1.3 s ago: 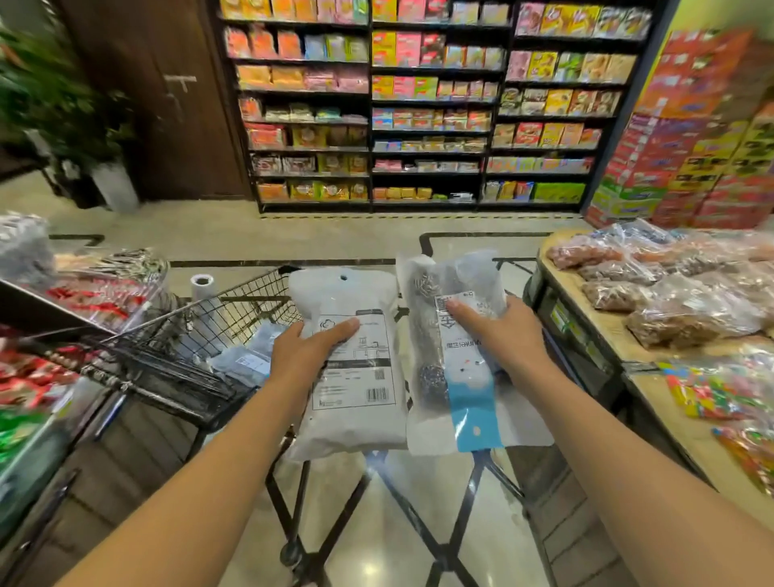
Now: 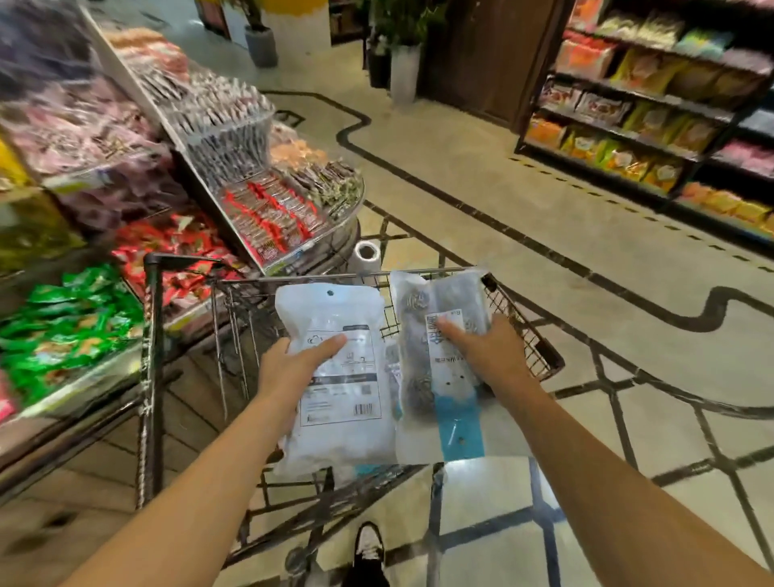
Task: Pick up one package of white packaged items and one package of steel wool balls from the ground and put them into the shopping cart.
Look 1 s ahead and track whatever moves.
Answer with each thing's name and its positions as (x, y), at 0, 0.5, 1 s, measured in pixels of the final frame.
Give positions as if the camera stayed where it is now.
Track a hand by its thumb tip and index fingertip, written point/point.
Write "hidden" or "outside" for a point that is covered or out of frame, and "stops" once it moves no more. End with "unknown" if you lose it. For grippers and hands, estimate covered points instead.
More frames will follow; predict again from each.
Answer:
white plastic package: (337, 375) (331, 368) (346, 390)
steel wool package with blue label: (449, 367) (413, 349) (404, 380)
left hand: (346, 332)/(310, 334) (337, 334)/(315, 350) (355, 367)/(327, 382)
right hand: (436, 321)/(464, 325) (398, 318)/(424, 320) (391, 360)/(414, 357)

